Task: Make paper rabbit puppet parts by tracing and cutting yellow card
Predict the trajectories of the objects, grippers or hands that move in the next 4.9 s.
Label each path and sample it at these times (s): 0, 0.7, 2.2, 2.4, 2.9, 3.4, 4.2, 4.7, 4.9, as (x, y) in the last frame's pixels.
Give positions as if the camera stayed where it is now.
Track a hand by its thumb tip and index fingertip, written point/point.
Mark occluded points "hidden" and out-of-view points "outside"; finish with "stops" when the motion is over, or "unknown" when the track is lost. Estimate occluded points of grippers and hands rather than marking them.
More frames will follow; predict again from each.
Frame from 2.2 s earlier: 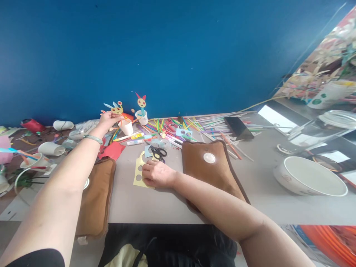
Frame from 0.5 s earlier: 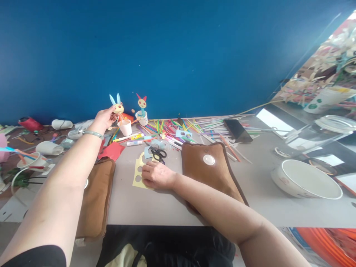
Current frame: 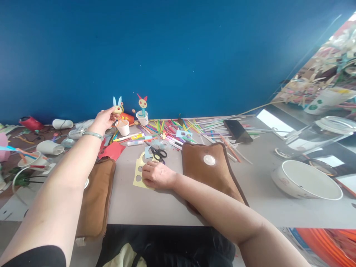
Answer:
yellow card with round holes: (141, 172) (141, 172) (141, 172) (141, 172) (141, 172) (141, 172) (143, 176) (147, 175) (149, 174)
right hand: (144, 179)/(146, 180) (143, 177)/(148, 179) (144, 179)/(148, 180) (144, 179)/(148, 180) (145, 179)/(148, 180) (144, 178)/(147, 179) (145, 177)/(149, 179) (150, 164)/(153, 168) (156, 154)/(156, 150)

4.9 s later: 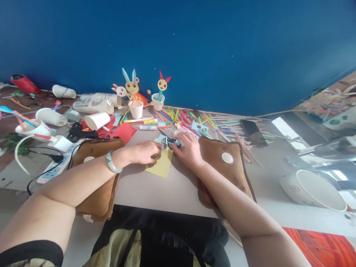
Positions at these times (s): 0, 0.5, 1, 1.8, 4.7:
light blue card scrap: (162, 139) (166, 139) (209, 134) (196, 132) hidden
left hand: (155, 159)/(153, 161) (154, 161)/(153, 162) (155, 165)/(150, 163) (154, 166)/(152, 163) (154, 166)/(160, 157)
right hand: (172, 143)/(172, 139) (174, 140)/(177, 144) (202, 126)/(203, 132) (199, 122)/(198, 128) (301, 213)/(284, 193)

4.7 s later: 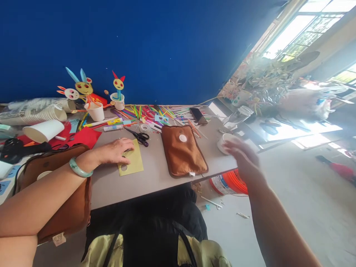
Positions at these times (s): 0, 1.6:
right hand: (220, 155)/(213, 148) (237, 148)/(232, 146)

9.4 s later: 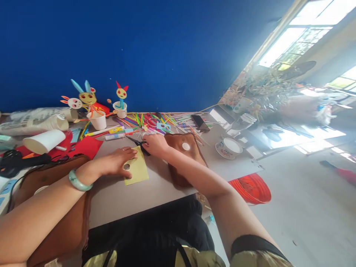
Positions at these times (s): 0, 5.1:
right hand: (145, 144)/(145, 143) (271, 136)/(265, 138)

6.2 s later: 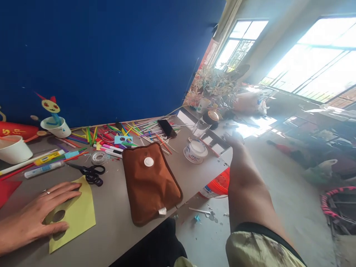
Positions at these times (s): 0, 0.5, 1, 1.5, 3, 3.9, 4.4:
round tan disc: hidden hidden (162, 160) (50, 173) (65, 206) stops

